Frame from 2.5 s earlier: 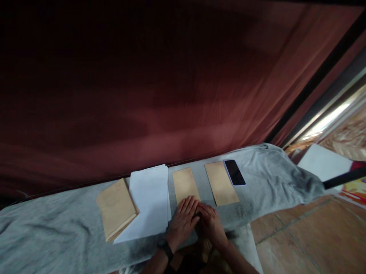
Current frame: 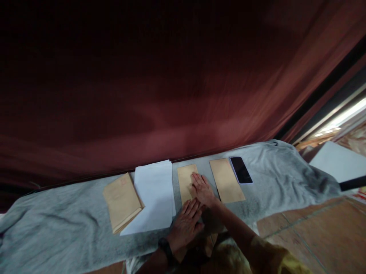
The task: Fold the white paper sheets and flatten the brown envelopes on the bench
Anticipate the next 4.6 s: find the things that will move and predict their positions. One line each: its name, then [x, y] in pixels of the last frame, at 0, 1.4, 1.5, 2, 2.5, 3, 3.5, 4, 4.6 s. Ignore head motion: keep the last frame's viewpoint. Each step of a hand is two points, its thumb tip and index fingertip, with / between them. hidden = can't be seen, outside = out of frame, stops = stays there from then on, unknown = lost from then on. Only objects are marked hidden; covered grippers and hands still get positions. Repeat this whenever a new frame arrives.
left hand: [203, 225]/[205, 208] [202, 213]/[197, 198] [204, 202]/[201, 189] [203, 182]/[199, 172] [203, 207]/[204, 194] [206, 237]/[203, 210] [206, 237]/[202, 210] [198, 235]/[192, 211] [196, 234]/[193, 212]
right hand: [193, 187]/[191, 176] [203, 225]/[203, 208] [204, 224]/[203, 208] [204, 223]/[201, 208] [207, 223]/[203, 208] [208, 223]/[203, 207] [203, 226]/[201, 209] [208, 222]/[206, 206] [191, 189]/[194, 177]

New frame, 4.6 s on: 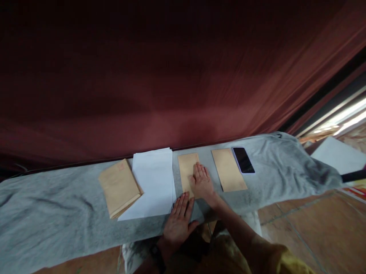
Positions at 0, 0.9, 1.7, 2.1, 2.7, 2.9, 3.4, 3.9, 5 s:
brown envelope: [191, 174] [191, 174] hidden hidden [230, 169] stops
white paper sheet: [153, 183] [153, 183] [153, 183] [153, 183] [153, 183] [153, 183] [153, 183] [152, 182] [195, 179]
left hand: [196, 221]/[194, 200] [185, 208]/[192, 198] [192, 213]/[203, 202] [190, 218]/[199, 210] [191, 220]/[201, 210] [192, 220]/[200, 210] [171, 208]/[165, 197] [159, 211]/[163, 208] [204, 213]/[199, 196]
right hand: [192, 177]/[195, 165] [206, 202]/[202, 189] unknown

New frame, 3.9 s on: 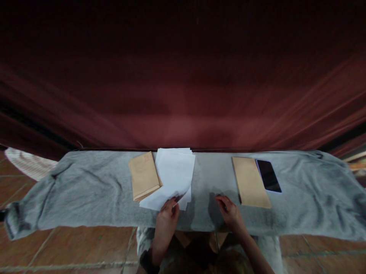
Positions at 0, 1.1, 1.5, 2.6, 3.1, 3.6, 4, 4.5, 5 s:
white paper sheet: [172, 177] [212, 182] stops
left hand: [175, 205]/[178, 203] [217, 220]/[215, 201] [212, 212]/[211, 197] [207, 178]/[204, 167] [207, 167]/[206, 157] [206, 173]/[201, 163] [208, 181]/[205, 169] [207, 200]/[203, 185] [210, 203]/[207, 188]
right hand: [218, 203]/[215, 200] [230, 194]/[227, 192] [228, 195]/[230, 183] [217, 180]/[219, 170] [209, 164]/[208, 158] [213, 167]/[214, 158] [213, 176]/[211, 167] [220, 189]/[224, 177] [222, 189]/[225, 177]

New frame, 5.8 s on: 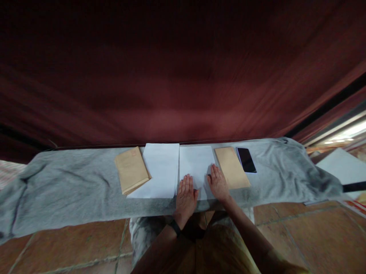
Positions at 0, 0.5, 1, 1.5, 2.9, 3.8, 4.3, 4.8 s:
left hand: [197, 191]/[193, 178] [193, 195]/[190, 181] [201, 188]/[202, 175] [193, 187]/[190, 175] [192, 156]/[188, 148] [196, 196]/[191, 181] [193, 207]/[195, 192] [188, 208]/[194, 197]
right hand: [207, 178]/[210, 167] [205, 187]/[208, 174] [205, 186]/[206, 174] [205, 183]/[209, 171] [201, 154]/[204, 148] [209, 191]/[210, 178] [214, 204]/[213, 189] [218, 206]/[214, 191]

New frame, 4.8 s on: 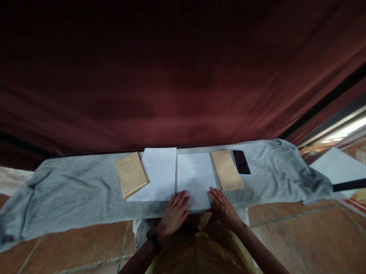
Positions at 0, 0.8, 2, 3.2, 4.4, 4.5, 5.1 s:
left hand: [185, 210]/[191, 199] [178, 183]/[178, 181] [178, 184]/[182, 173] [190, 183]/[185, 172] [199, 173]/[195, 164] [197, 173]/[192, 163] [190, 176]/[183, 168]
right hand: [214, 208]/[209, 193] [215, 184]/[212, 181] [210, 180]/[208, 170] [195, 177]/[197, 167] [201, 175]/[203, 165] stops

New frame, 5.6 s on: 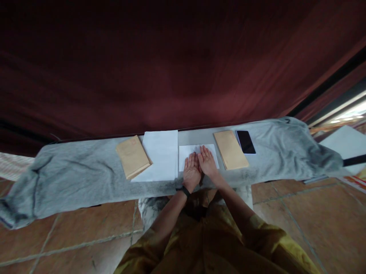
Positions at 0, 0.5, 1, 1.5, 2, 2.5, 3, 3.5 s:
left hand: [199, 167]/[197, 156] [195, 167]/[189, 157] [206, 175]/[203, 163] [205, 175]/[205, 163] [194, 173]/[188, 163] [201, 158]/[196, 148] [192, 159]/[192, 149] [192, 156]/[187, 148]
right hand: [200, 157]/[201, 149] [204, 161]/[208, 152] [206, 162]/[208, 152] [202, 168]/[202, 159] [206, 169]/[210, 157] [206, 169]/[210, 157] [196, 157]/[195, 148] [202, 157]/[206, 147]

